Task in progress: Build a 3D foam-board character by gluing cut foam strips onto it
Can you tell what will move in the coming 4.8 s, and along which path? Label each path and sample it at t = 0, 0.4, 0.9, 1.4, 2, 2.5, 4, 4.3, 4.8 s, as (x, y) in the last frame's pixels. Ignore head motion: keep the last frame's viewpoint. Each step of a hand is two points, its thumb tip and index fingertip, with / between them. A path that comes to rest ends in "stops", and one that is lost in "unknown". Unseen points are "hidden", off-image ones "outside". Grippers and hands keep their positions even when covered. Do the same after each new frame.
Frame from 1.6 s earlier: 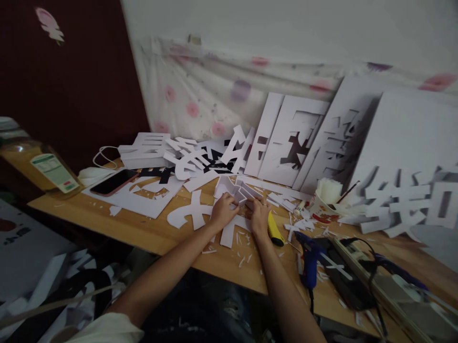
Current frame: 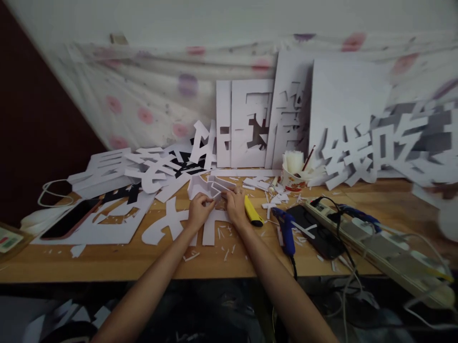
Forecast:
white foam-board character with raised side walls: (204, 212) (204, 212) (204, 212) (204, 212) (204, 212) (204, 212) (197, 208) (192, 205) (194, 210)
left hand: (214, 199)/(212, 194) (214, 198)/(211, 195) (214, 198)/(211, 195) (215, 198)/(212, 194) (210, 219)/(203, 200) (206, 210)/(203, 210) (190, 212)/(193, 204) (187, 211)/(191, 202) (189, 216)/(192, 206)
right hand: (221, 192)/(222, 193) (222, 192)/(221, 194) (228, 192)/(218, 194) (229, 192)/(219, 194) (239, 189)/(231, 189) (241, 191)/(233, 192) (233, 197)/(234, 203) (234, 199)/(236, 206) (221, 211)/(219, 203)

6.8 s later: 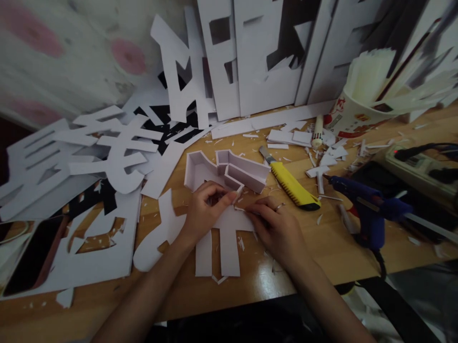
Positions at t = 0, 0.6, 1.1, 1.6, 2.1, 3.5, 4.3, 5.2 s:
thin white foam sliver: (241, 210) (239, 207) (240, 204) (242, 200) (244, 198) (271, 203) (294, 231) hidden
left hand: (234, 192)/(229, 199) (235, 192)/(228, 200) (235, 193)/(227, 203) (235, 193)/(227, 203) (235, 193)/(226, 204) (232, 193)/(224, 207) (232, 193)/(223, 208) (233, 195)/(223, 212)
right hand: (250, 212)/(244, 211) (252, 209)/(239, 207) (251, 206)/(241, 202) (252, 202)/(244, 198) (253, 200)/(248, 199) (280, 212)/(275, 213) (304, 230)/(303, 225) (273, 231)/(269, 229)

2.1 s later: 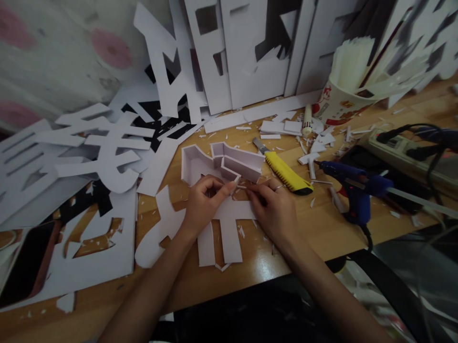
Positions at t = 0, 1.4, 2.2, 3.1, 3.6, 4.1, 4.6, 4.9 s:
thin white foam sliver: (242, 188) (268, 191) (291, 217) hidden hidden hidden hidden hidden
left hand: (233, 183)/(224, 194) (230, 183)/(223, 198) (230, 183)/(222, 198) (231, 184)/(222, 202) (232, 184)/(225, 198) (232, 184)/(229, 165) (232, 184)/(237, 172) (232, 183)/(236, 172)
right hand: (250, 189)/(246, 188) (277, 197)/(272, 198) (300, 211)/(299, 207) (272, 214)/(267, 214) (247, 185)/(240, 167) (252, 180)/(249, 175) (251, 177)/(251, 171) (247, 175)/(249, 174)

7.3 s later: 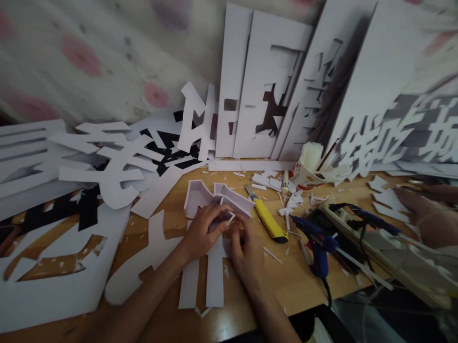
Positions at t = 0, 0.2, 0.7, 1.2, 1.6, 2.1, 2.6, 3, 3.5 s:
left hand: (227, 221)/(232, 212) (227, 221)/(232, 212) (227, 221)/(232, 211) (225, 217)/(232, 205) (222, 213)/(228, 202) (227, 221)/(231, 210) (230, 219)/(231, 209) (233, 220)/(233, 212) (236, 221)/(233, 212)
right hand: (234, 228)/(230, 216) (235, 226)/(230, 215) (232, 226)/(230, 215) (232, 228)/(233, 216) (243, 227)/(242, 217) (269, 236)/(263, 227) (272, 260)/(270, 250) (279, 263)/(272, 253) (270, 259)/(265, 251)

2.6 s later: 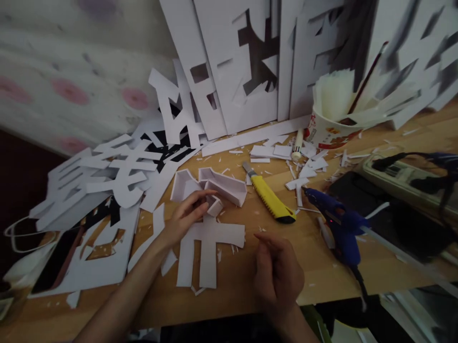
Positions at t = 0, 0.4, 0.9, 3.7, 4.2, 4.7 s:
long white foam strip: (159, 187) (159, 187) (159, 187) (160, 183) (163, 186) (134, 190)
left hand: (210, 204)/(216, 193) (215, 205)/(218, 196) (216, 206)/(218, 196) (149, 203)/(146, 190) (151, 201)/(150, 197) (84, 219)/(91, 215)

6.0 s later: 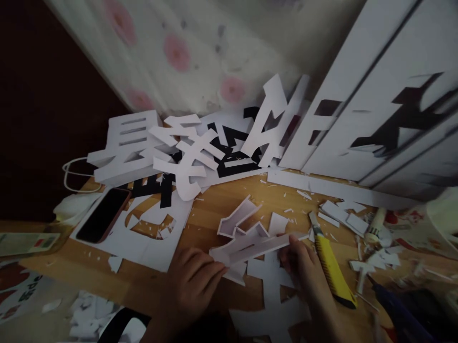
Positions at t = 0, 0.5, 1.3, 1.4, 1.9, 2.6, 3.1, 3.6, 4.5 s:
long white foam strip: (256, 250) (262, 247) (263, 245) (263, 245) (262, 245) (267, 243) (269, 246) (273, 249) (271, 243)
left hand: (222, 263)/(224, 269) (229, 265)/(228, 266) (233, 262)/(231, 272) (234, 262)/(233, 271) (233, 259)/(232, 266) (242, 270)/(243, 277) (243, 269)/(243, 273) (241, 265)/(241, 268) (250, 270)/(237, 272)
right hand: (288, 233)/(284, 255) (288, 233)/(282, 257) (284, 230)/(281, 240) (285, 229)/(284, 227) (284, 230)/(282, 224) (284, 223)/(282, 212) (295, 222)/(289, 218) (301, 226)/(303, 230) (284, 223)/(288, 217)

